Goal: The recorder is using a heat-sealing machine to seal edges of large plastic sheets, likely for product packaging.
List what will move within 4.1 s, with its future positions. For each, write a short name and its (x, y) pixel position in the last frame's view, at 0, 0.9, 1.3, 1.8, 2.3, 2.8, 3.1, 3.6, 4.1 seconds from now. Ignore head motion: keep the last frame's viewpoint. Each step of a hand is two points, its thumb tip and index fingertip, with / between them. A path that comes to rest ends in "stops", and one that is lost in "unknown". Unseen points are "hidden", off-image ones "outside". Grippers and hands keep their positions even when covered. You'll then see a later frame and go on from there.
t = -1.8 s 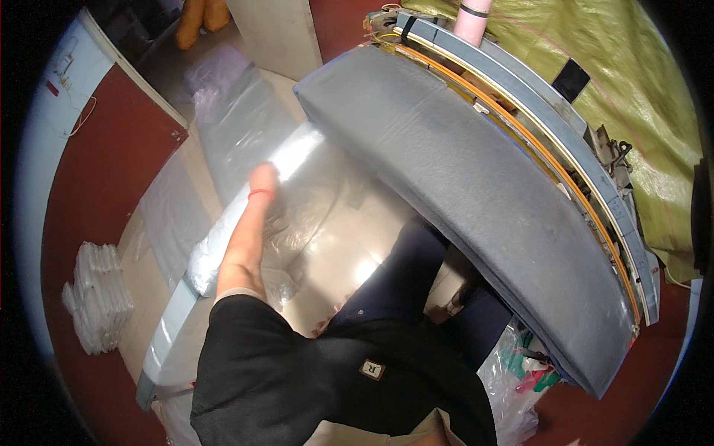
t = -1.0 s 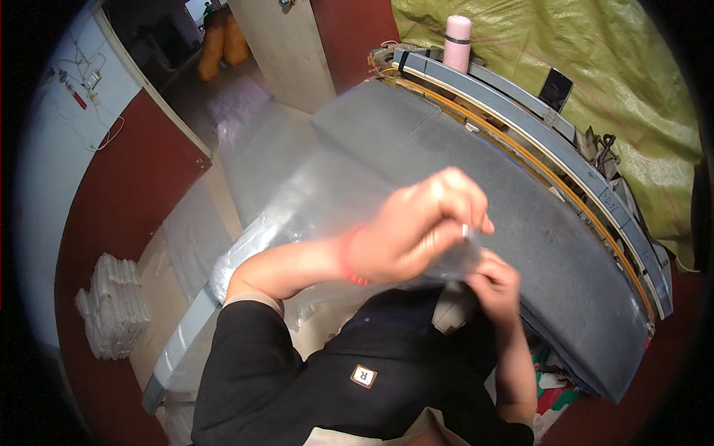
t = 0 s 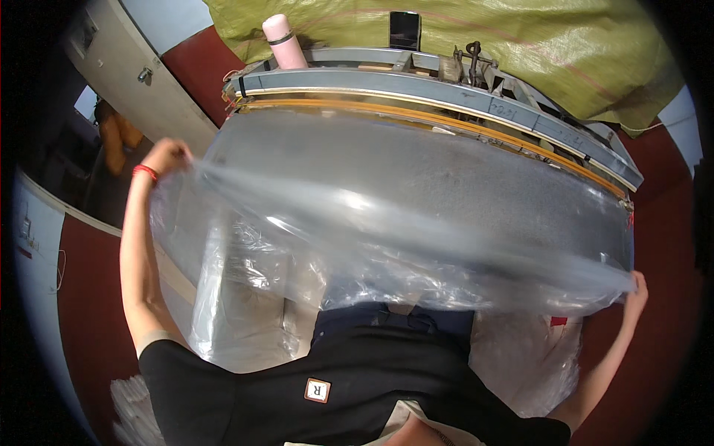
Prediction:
large clear plastic sheet: (368, 245) (427, 222) (435, 239) (356, 223) (277, 264) (271, 266) (238, 264) (255, 257) (489, 220)
left hand: (184, 166)/(187, 161) (261, 136)/(251, 126) (223, 143)/(215, 135) (180, 162)/(180, 158) (200, 367)/(194, 369) (196, 406)/(195, 405) (151, 290)/(147, 279) (208, 115)/(215, 100) (281, 82)/(287, 75)
right hand: (635, 278)/(634, 274) (552, 232)/(554, 215) (603, 260)/(617, 249) (597, 211)/(612, 205) (600, 166)/(607, 154) (596, 165)/(602, 154) (492, 154)/(486, 144) (385, 294)/(386, 280) (673, 267)/(673, 256)

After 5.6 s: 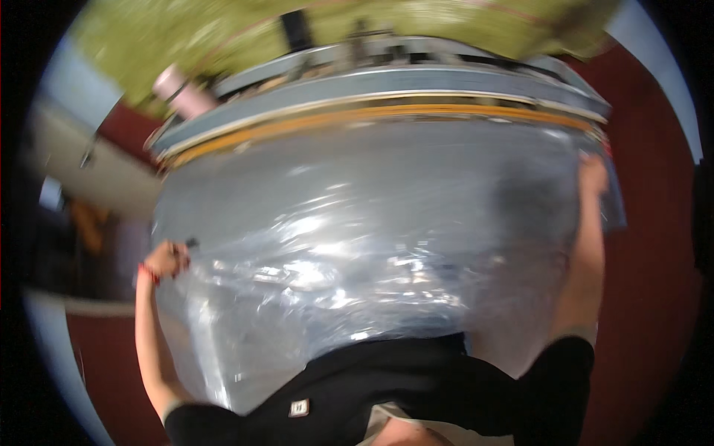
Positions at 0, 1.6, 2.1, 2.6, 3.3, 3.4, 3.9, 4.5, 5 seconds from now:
large clear plastic sheet: (368, 256) (372, 227) (388, 213) (360, 225) (303, 271) (319, 274) (304, 269) (380, 245) (421, 243)
left hand: (185, 261)/(184, 263) (183, 168)/(185, 171) (189, 155)/(190, 160) (188, 158)/(190, 158) (199, 275)/(204, 273) (221, 299)/(228, 297) (99, 210)/(95, 207) (175, 196)/(166, 188) (539, 228)/(529, 222)
right hand: (585, 157)/(589, 160) (609, 152)/(607, 155) (582, 129)/(584, 134) (589, 110)/(594, 110) (348, 154)/(354, 152) (447, 133)/(451, 132) (636, 212)/(638, 218) (617, 190)/(621, 193) (613, 184)/(617, 191)

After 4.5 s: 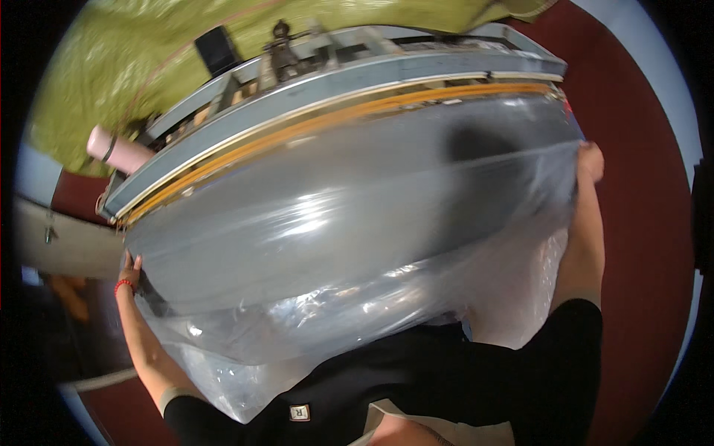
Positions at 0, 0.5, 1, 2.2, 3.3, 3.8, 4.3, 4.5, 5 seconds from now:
large clear plastic sheet: (351, 262) (393, 247) (396, 257) (314, 270) (350, 233) (333, 261) (262, 327) (275, 321) (313, 335)
left hand: (139, 253)/(129, 247) (514, 208)/(502, 203) (326, 354)/(347, 344) (195, 218)/(186, 220) (139, 212)/(144, 216) (145, 237)/(146, 235) (148, 316)/(147, 313) (191, 344)/(193, 343) (123, 336)/(121, 329)
right hand: (585, 145)/(589, 147) (579, 140)/(585, 146) (583, 143)/(586, 145) (608, 150)/(607, 148) (543, 88)/(547, 88) (584, 118)/(584, 118) (223, 238)/(216, 218) (258, 207)/(263, 203) (603, 142)/(601, 142)

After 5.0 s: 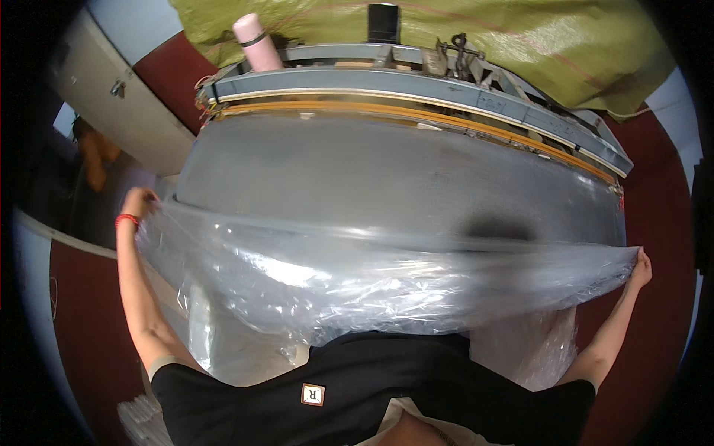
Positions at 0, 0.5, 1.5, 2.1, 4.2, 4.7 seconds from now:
large clear plastic sheet: (374, 279) (425, 252) (469, 272) (405, 253) (426, 223) (448, 204)
left hand: (152, 202)/(154, 196) (215, 145)/(207, 137) (549, 287)/(552, 285) (266, 189)/(259, 160) (241, 119)/(247, 123) (239, 109)/(239, 112)
right hand: (639, 245)/(638, 246) (623, 242)/(626, 246) (623, 237)/(625, 242) (623, 234)/(626, 238) (647, 228)/(644, 227) (610, 179)/(611, 185)

